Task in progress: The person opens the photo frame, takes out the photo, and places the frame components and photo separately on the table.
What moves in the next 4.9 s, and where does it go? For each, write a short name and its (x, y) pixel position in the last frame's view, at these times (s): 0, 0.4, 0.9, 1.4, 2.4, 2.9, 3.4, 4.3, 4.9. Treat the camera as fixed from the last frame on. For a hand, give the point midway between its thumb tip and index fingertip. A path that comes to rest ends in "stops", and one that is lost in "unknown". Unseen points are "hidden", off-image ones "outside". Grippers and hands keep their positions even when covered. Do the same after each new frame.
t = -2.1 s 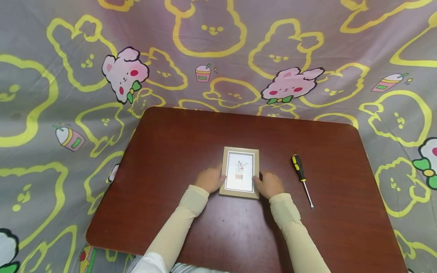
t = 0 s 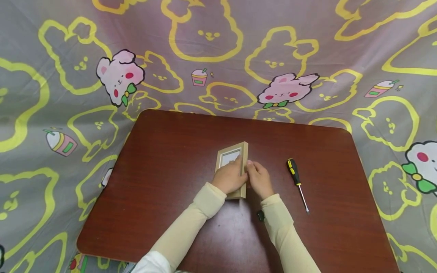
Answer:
left hand: (244, 162) (240, 164) (238, 166) (239, 158) (234, 152) (229, 152) (222, 156) (220, 158) (222, 162)
right hand: (246, 165) (243, 163) (241, 161) (243, 158) (248, 165) (251, 165) (253, 165) (257, 166) (256, 169)

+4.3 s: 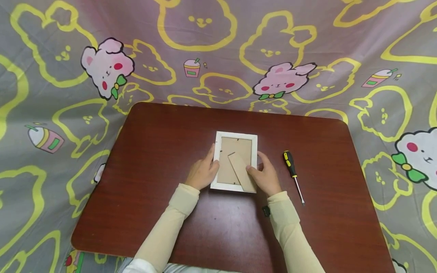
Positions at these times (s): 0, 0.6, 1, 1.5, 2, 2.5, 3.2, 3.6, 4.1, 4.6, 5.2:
wooden photo frame: (235, 162) (235, 165) (235, 168) (235, 171) stops
black and yellow screwdriver: (294, 174) (294, 174) (294, 174) (294, 174) (294, 174) (294, 174) (300, 174) (303, 174) (301, 165) (278, 141) (264, 151)
left hand: (215, 151) (217, 155) (218, 159) (218, 163) (218, 163) (219, 162) (221, 169) (221, 169) unknown
right hand: (252, 159) (252, 162) (251, 164) (251, 168) (250, 168) (268, 160) (296, 155) (301, 155) (299, 145) (295, 140) (275, 153)

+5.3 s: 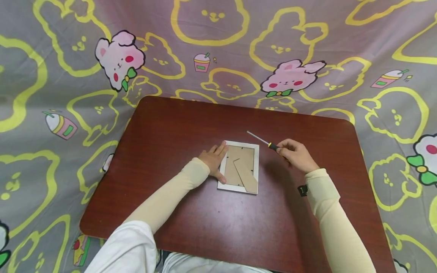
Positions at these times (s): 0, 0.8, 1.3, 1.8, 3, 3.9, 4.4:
black and yellow screwdriver: (271, 146) (253, 160) (253, 160) (252, 154) (247, 150) (243, 148) (238, 147)
right hand: (278, 150) (258, 163) (258, 162) (256, 156) (249, 152) (245, 149) (240, 145)

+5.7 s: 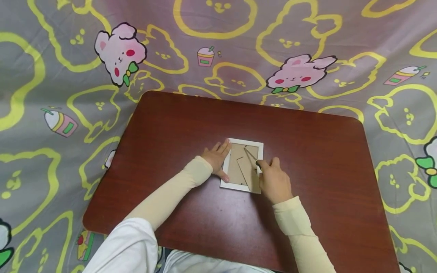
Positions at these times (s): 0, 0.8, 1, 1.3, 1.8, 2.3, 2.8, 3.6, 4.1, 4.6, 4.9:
black and yellow screwdriver: (259, 163) (250, 168) (249, 169) (246, 168) (247, 168) (249, 164) (251, 155) (251, 142) (252, 134) (253, 129) (253, 130)
right hand: (260, 168) (251, 174) (250, 174) (247, 174) (246, 174) (248, 166) (252, 158) (253, 145) (254, 131) (255, 126) (255, 126)

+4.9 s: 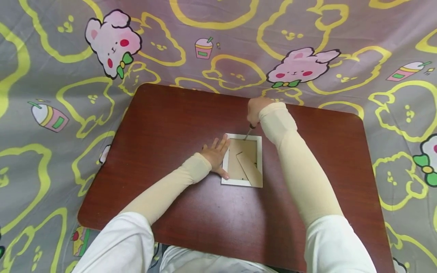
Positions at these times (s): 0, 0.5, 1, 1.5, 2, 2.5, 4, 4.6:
black and yellow screwdriver: (252, 126) (256, 135) (260, 135) (259, 144) (250, 154) (252, 152) (247, 149) (249, 150)
right hand: (255, 122) (260, 137) (261, 128) (257, 130) (247, 137) (253, 129) (242, 127) (245, 126)

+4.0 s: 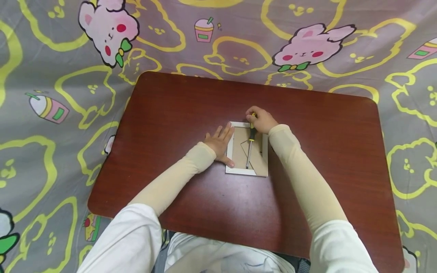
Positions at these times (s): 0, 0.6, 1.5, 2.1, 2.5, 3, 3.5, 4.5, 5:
black and yellow screwdriver: (252, 137) (253, 138) (254, 144) (255, 149) (258, 155) (270, 145) (243, 148) (237, 144) (234, 144)
right hand: (247, 115) (250, 113) (250, 124) (246, 142) (248, 149) (260, 138) (232, 144) (214, 135) (209, 136)

